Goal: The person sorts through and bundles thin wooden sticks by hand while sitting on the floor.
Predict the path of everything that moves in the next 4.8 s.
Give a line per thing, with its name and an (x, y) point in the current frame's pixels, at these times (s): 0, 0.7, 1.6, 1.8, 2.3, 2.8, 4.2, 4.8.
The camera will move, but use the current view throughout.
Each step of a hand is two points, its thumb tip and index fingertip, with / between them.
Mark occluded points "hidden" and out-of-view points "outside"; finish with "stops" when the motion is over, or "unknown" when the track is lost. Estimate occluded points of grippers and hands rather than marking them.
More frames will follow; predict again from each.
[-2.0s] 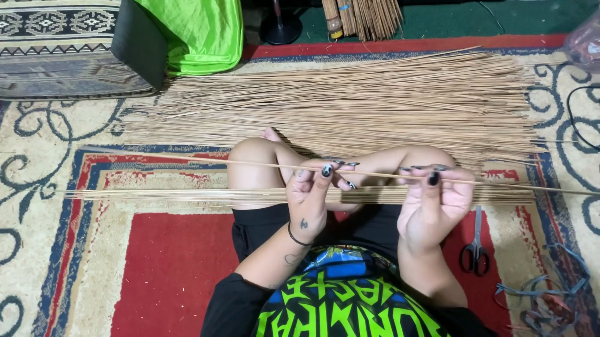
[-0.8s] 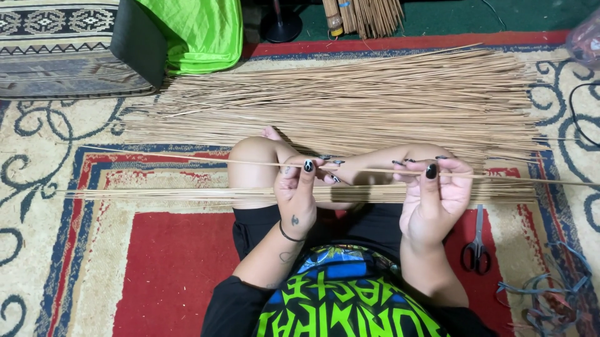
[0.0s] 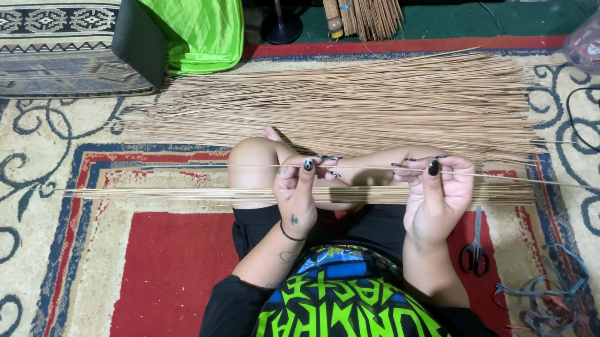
thin wooden stick: (459, 173) (493, 181) (496, 178) (511, 182) (525, 186) (543, 180) (498, 183) (498, 185)
left hand: (308, 161)/(319, 162) (317, 167)/(334, 167) (319, 162)/(333, 162) (338, 168)/(348, 166) (331, 168)/(339, 162) (334, 171)/(345, 168) (304, 161)/(313, 160) (338, 174)/(346, 174)
right hand: (436, 168)/(445, 161) (416, 172)/(427, 165) (423, 166)/(439, 156) (414, 170)/(427, 163) (409, 172)/(418, 167) (413, 176)/(428, 176) (436, 170)/(443, 172) (408, 177)/(415, 178)

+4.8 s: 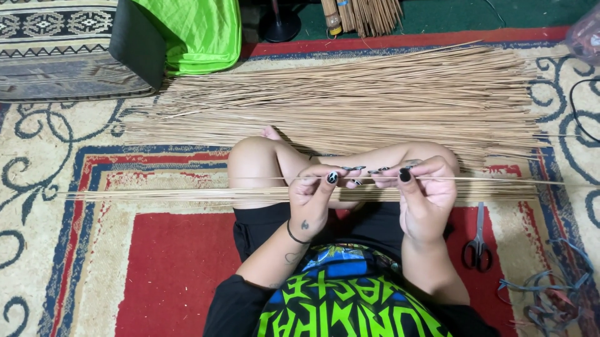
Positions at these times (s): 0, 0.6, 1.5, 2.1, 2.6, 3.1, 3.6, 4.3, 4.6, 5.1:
thin wooden stick: (497, 180) (397, 166) (361, 168) (361, 170) (327, 162) (328, 165) (269, 176) (193, 178) (179, 181) (161, 181)
left hand: (336, 172)/(344, 171) (303, 163)/(314, 161) (296, 160)/(312, 162) (323, 165)/(328, 165) (310, 160)/(315, 158) (320, 163)/(323, 156) (339, 171)/(341, 164) (336, 170)/(334, 168) (334, 169)/(332, 168) (341, 172)/(337, 170)
right hand: (406, 173)/(414, 175) (444, 168)/(448, 163) (436, 163)/(442, 159) (414, 166)/(418, 163) (429, 165)/(432, 162) (424, 164)/(428, 160) (396, 172)/(403, 169) (405, 168)/(411, 166) (423, 163)/(427, 163) (399, 172)/(408, 171)

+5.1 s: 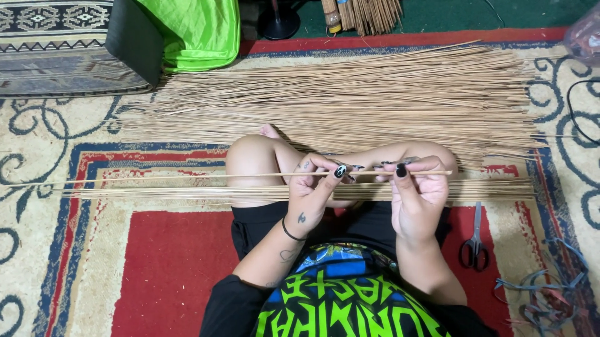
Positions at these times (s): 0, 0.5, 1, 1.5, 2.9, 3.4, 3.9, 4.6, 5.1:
slim bundle of wooden sticks: (314, 192) (314, 192) (314, 192) (314, 192) (355, 199) (354, 213) (354, 218) (334, 213) (329, 208)
left hand: (341, 169)/(336, 167) (335, 169)/(329, 166) (331, 163)/(328, 160) (329, 161)/(333, 162) (353, 201)/(368, 190) (343, 214)/(361, 203) (339, 216)/(360, 208) (366, 215)/(367, 198) (348, 200)/(352, 188)
right hand: (399, 170)/(408, 169) (404, 168)/(410, 165) (416, 161)/(417, 153) (416, 162)/(422, 154) (555, 203)/(558, 202) (555, 206)/(558, 208) (563, 201)/(556, 192) (394, 144)/(392, 132) (384, 140)/(383, 142)

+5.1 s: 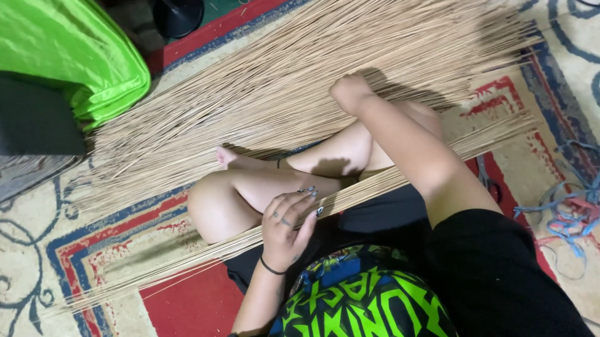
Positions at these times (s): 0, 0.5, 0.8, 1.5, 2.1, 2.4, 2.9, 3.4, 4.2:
thin wooden stick: hidden (233, 135) (224, 212) (153, 275) (68, 302) (106, 323) (102, 297) (112, 291) (135, 317)
left hand: (316, 211)/(315, 197) (308, 196)/(289, 166) (265, 191)/(281, 180) (200, 254)/(212, 246) (328, 223)/(328, 214) (344, 228)/(344, 219) (333, 224)/(335, 215) (318, 221)/(327, 214) (319, 228)/(330, 216)
right hand: (343, 96)/(343, 98) (324, 99)/(325, 101) (307, 187)/(304, 178) (495, 174)/(499, 166) (372, 218)/(377, 209) (389, 196)/(392, 188) (398, 200)/(404, 190) (411, 195)/(415, 186) (413, 194)/(415, 185)

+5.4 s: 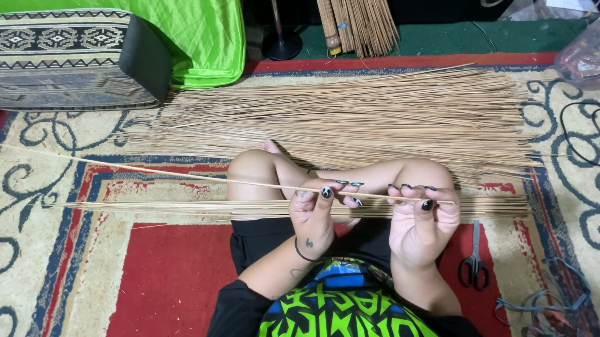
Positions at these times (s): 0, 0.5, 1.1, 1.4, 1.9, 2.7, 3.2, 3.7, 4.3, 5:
thin wooden stick: (183, 175) (184, 181) (184, 174) (185, 184) (188, 184) (222, 185) (219, 178) (208, 173) (195, 180) (191, 193)
left hand: (326, 188)/(339, 187) (330, 187)/(340, 184) (328, 185)/(338, 183) (327, 190)/(334, 188) (328, 191)/(339, 191) (325, 187)/(337, 185) (326, 188)/(340, 188) (317, 181)/(323, 171) (346, 189)/(349, 186) (348, 199)/(355, 182)
right hand: (427, 203)/(430, 194) (445, 199)/(441, 188) (444, 197)/(445, 191) (442, 199)/(436, 192) (433, 203)/(430, 193) (441, 196)/(440, 189) (421, 200)/(425, 198) (465, 198)/(447, 179) (430, 197)/(434, 194) (445, 197)/(445, 188)

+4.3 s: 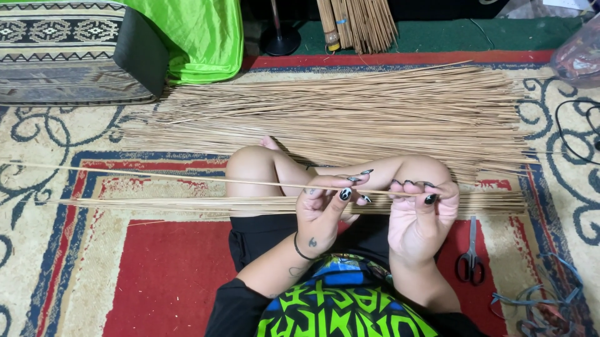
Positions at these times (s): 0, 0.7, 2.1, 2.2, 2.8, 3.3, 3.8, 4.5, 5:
thin wooden stick: (192, 178) (189, 190) (198, 168) (198, 182) (218, 174) (264, 176) (314, 187) (328, 193) (347, 193)
left hand: (345, 187)/(348, 183) (347, 197)/(354, 179) (325, 187)/(336, 177) (328, 187)/(339, 184) (334, 191)/(342, 189) (317, 188)/(334, 188) (320, 188)/(340, 182) (327, 191)/(332, 189) (330, 186)/(337, 182)
right hand: (428, 195)/(432, 192) (443, 194)/(443, 186) (437, 204)/(436, 196) (437, 199)/(437, 193) (397, 208)/(405, 206) (393, 207)/(407, 208) (409, 203)/(422, 203) (419, 198)/(432, 194) (406, 205)/(416, 204)

